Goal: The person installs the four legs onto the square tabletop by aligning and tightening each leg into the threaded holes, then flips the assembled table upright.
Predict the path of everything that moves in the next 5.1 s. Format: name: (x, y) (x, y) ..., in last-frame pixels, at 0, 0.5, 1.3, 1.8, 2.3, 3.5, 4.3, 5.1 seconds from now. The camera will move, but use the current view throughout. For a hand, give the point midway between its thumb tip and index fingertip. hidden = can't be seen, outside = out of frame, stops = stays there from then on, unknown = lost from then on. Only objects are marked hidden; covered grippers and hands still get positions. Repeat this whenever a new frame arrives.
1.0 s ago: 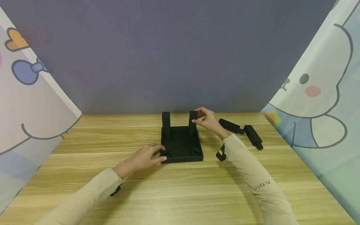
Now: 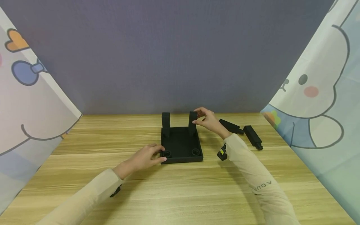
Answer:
right hand: (193, 117) (197, 117) (210, 122) (219, 122) (225, 121) (226, 123) (229, 120) (231, 117)

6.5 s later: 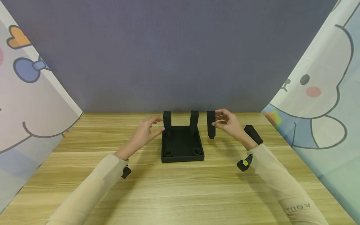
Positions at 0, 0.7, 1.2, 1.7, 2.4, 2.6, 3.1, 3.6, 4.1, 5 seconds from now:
black square table leg with threaded end: (212, 124) (196, 130) (185, 134) (176, 137) (170, 140) (169, 142) stops
left hand: (162, 125) (164, 115) stops
right hand: (214, 118) (199, 126) (186, 130) (177, 134) (170, 138) (169, 138) (169, 141) (168, 141) (166, 139) (166, 138)

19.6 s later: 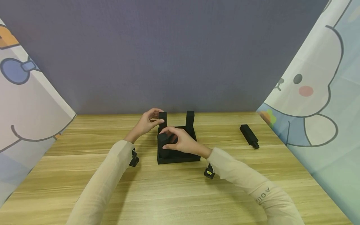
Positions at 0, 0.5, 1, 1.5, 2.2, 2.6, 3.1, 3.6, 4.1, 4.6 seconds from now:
right hand: (159, 142) (160, 142) (161, 141) (161, 141) (159, 141) (160, 141) (160, 141) (160, 141) (167, 140) (177, 141)

